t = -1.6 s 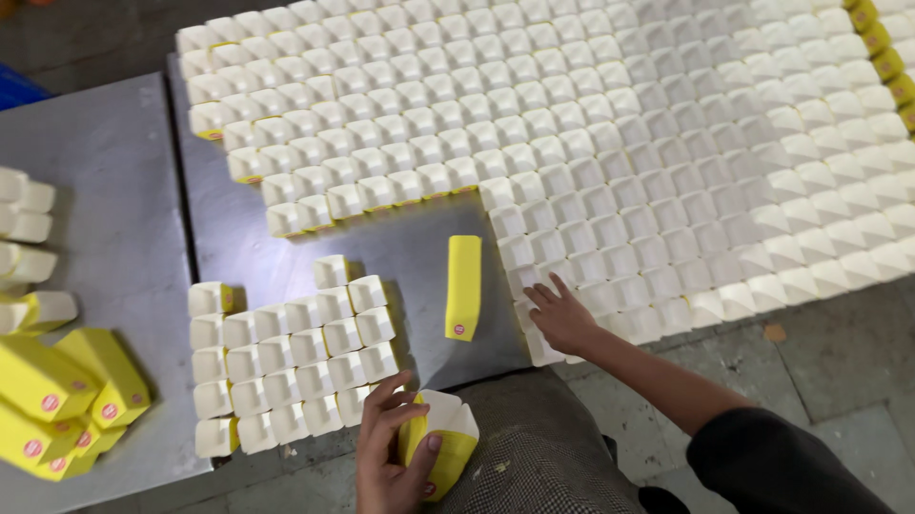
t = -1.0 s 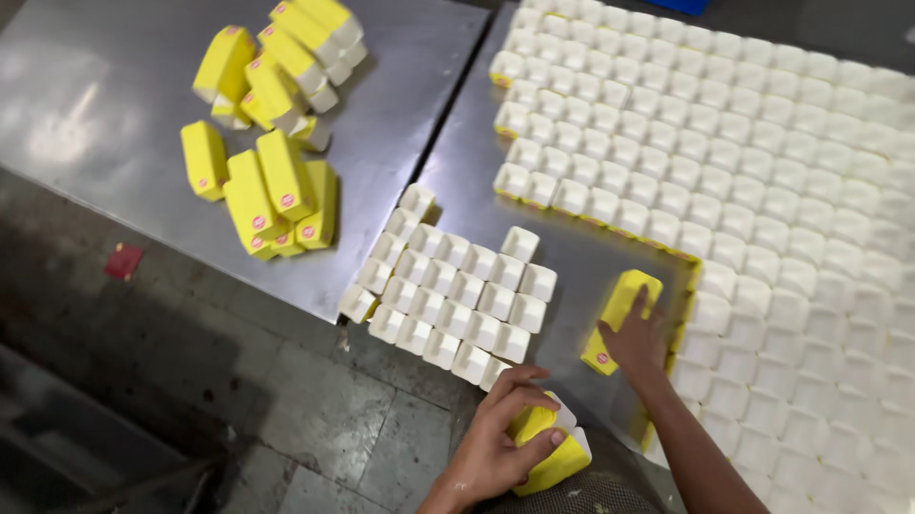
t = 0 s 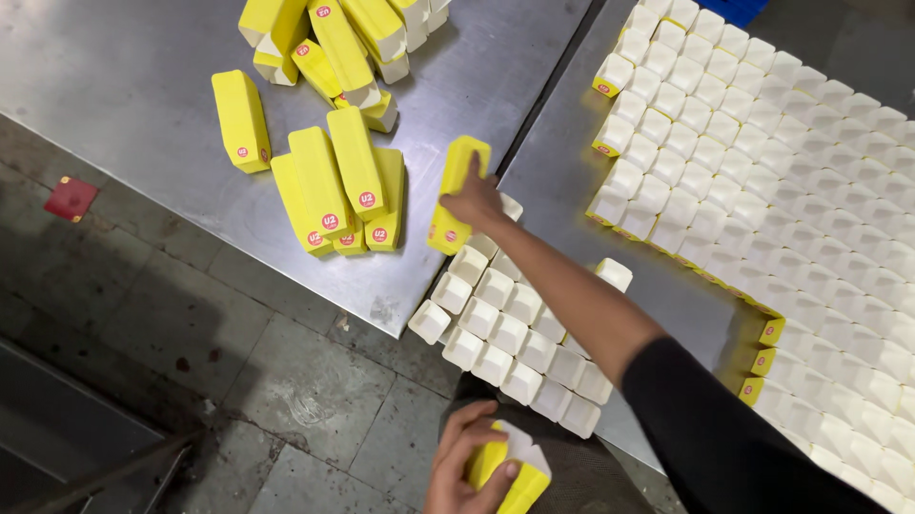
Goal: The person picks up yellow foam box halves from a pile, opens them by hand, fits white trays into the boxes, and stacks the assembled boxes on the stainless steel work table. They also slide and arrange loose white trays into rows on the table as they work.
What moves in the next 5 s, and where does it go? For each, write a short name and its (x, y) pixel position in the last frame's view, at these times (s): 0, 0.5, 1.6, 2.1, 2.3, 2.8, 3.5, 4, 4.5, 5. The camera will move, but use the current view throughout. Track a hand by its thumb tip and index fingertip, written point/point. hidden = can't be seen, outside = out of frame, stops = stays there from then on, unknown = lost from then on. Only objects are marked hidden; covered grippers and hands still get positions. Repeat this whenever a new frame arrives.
short stack of yellow paper cups: (510, 468) (471, 458) outside (620, 513) outside outside outside (568, 482) (442, 397) (399, 276)
yellow and white paper cup: hidden hidden hidden outside (794, 464) (724, 502) (692, 483) hidden hidden hidden
left hand: (513, 462)/(501, 439) (467, 441)/(456, 420) outside/(667, 495) outside/(688, 504) outside/(694, 510) outside outside (612, 504)/(578, 437) (454, 404)/(444, 347) (413, 292)/(405, 257)
right hand: (439, 198)/(482, 141) (436, 290)/(443, 273) outside/(708, 509) outside (787, 513)/(776, 502) outside outside/(701, 497) (607, 464)/(600, 451) (473, 412)/(469, 405) (511, 412)/(516, 392)

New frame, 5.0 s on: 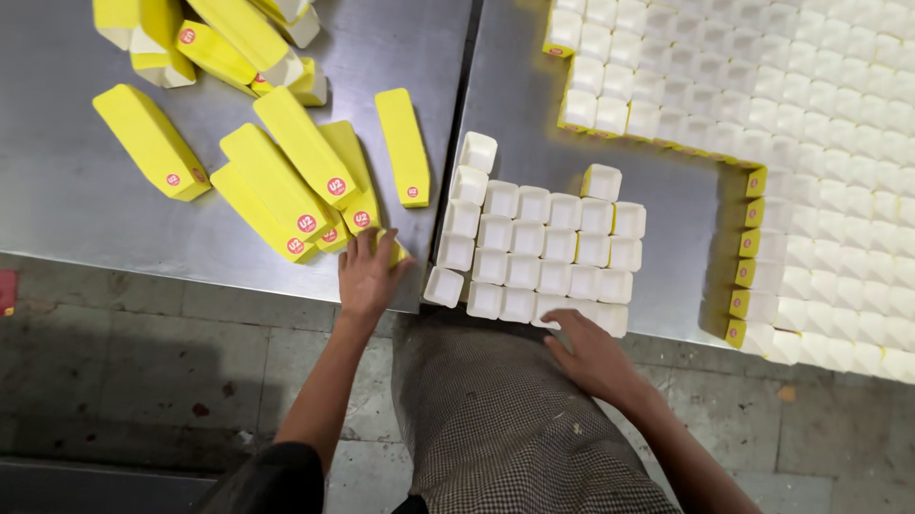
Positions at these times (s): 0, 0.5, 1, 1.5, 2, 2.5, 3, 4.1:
short stack of yellow paper cups: (389, 250) (368, 250) stops
group of white paper cups: (555, 257) (555, 257) (555, 257) (555, 257) (539, 264) (539, 272) (546, 278) (631, 286)
yellow and white paper cup: hidden hidden hidden hidden hidden hidden (474, 234) (572, 238)
yellow and white paper cup: hidden hidden hidden hidden hidden hidden (510, 241) (605, 246)
yellow and white paper cup: (565, 211) (565, 211) (565, 211) (565, 211) (565, 211) (562, 213) (570, 212) (585, 206)
yellow and white paper cup: (533, 204) (533, 204) (533, 204) (533, 204) (533, 204) (530, 206) (540, 204) (558, 196)
left hand: (413, 262)/(393, 230) (434, 278)/(422, 220) (441, 298)/(484, 233) (446, 294)/(486, 227) (460, 298)/(494, 238) (466, 298)/(498, 246) (477, 297)/(507, 252) (568, 304)/(600, 259)
right hand: (550, 340)/(547, 320) (580, 356)/(583, 339) (584, 338)/(606, 275) (617, 315)/(622, 251) (598, 304)/(611, 244) (598, 305)/(608, 248) (610, 309)/(618, 253) (707, 307)/(710, 258)

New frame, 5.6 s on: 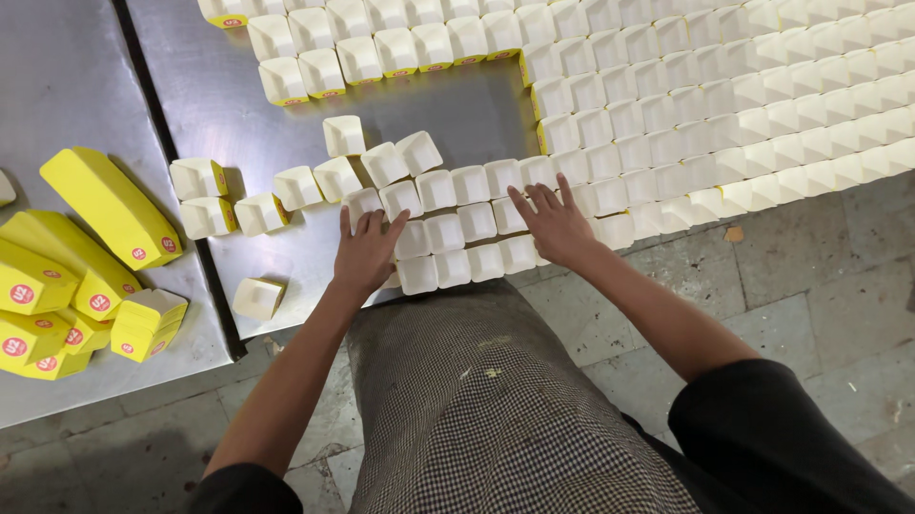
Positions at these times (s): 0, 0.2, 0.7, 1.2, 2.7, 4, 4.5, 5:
yellow and white paper cup: (257, 298) (257, 298) (257, 298) (257, 298) (341, 241) (355, 259) (362, 260) (364, 258)
left hand: (387, 260)/(403, 212) (377, 262)/(398, 221) (456, 303)/(458, 304) (466, 294)/(458, 277) (337, 266)/(329, 227) (344, 287)/(345, 252) (350, 286)/(355, 259) (347, 282)/(356, 257)
right hand: (541, 230)/(514, 183) (542, 250)/(530, 212) (523, 301)/(511, 266) (517, 300)/(506, 265) (459, 321)/(463, 295) (439, 325)/(445, 302) (435, 325)/(439, 302) (430, 324)/(435, 300)

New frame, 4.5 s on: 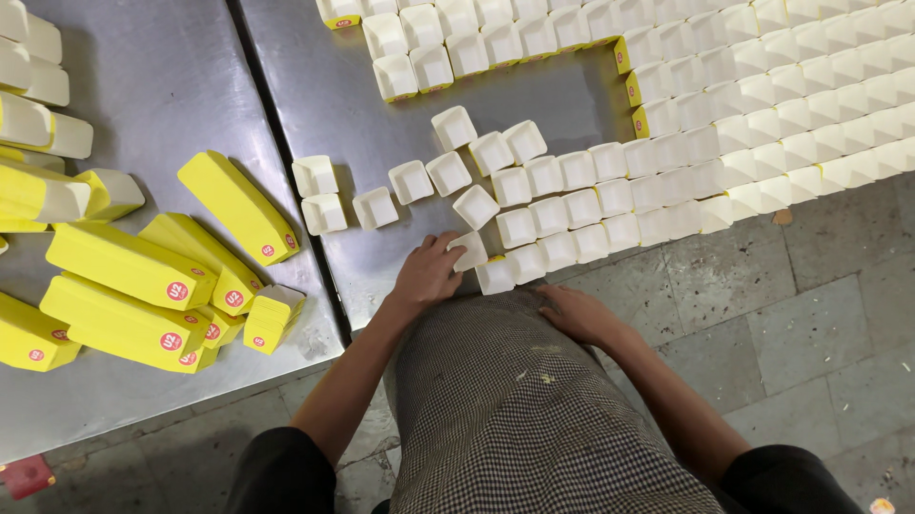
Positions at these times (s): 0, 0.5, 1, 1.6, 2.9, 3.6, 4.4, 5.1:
yellow and white paper cup: (466, 251) (470, 249) (475, 241) (485, 235) stops
left hand: (457, 277)/(462, 249) (456, 273)/(465, 248) (457, 262)/(467, 242) (454, 267)/(456, 240) (472, 243)/(475, 211) (472, 245)/(466, 203) (476, 241)/(476, 205) (469, 237)/(464, 198)
right hand: (541, 311)/(539, 289) (537, 311)/(536, 288) (537, 310)/(536, 288) (543, 276)/(547, 267) (524, 206)/(526, 207) (549, 239)/(537, 216) (552, 181)/(534, 140) (539, 161)/(526, 137)

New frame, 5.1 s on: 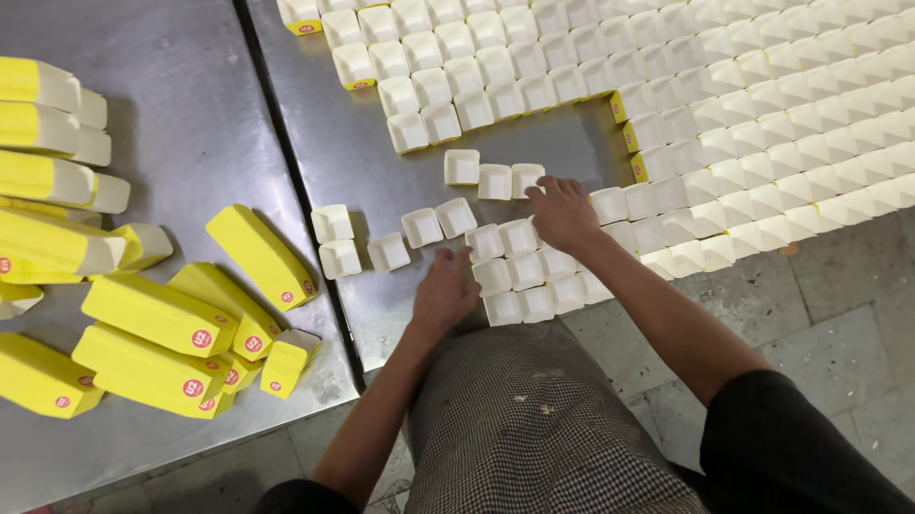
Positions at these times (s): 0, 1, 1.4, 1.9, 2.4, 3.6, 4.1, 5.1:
yellow and white paper cup: (528, 180) (549, 172) (596, 162) (630, 167) (633, 167) (633, 167) (633, 167) hidden
yellow and white paper cup: (495, 181) (519, 187) (565, 177) (595, 174) (598, 174) (598, 174) (598, 174) hidden
yellow and white paper cup: (456, 217) (455, 215) (455, 216) (455, 215) (476, 201) (556, 156) (552, 159) (605, 106)
yellow and white paper cup: (422, 227) (419, 223) (420, 226) (420, 225) (441, 206) (508, 193) (506, 203) (574, 128)
left hand: (472, 283)/(468, 246) (458, 253)/(463, 225) (463, 252)/(465, 227) (468, 246)/(459, 228) (488, 218)/(472, 227) (571, 165)/(550, 175) (512, 213)/(515, 189) (484, 265)/(467, 241)
right hand: (538, 211)/(525, 189) (526, 202)/(535, 193) (572, 185)/(577, 183) (599, 185)/(599, 172) (601, 193)/(601, 178) (607, 195)/(602, 172) (536, 177)/(535, 157) (596, 113)/(600, 83)

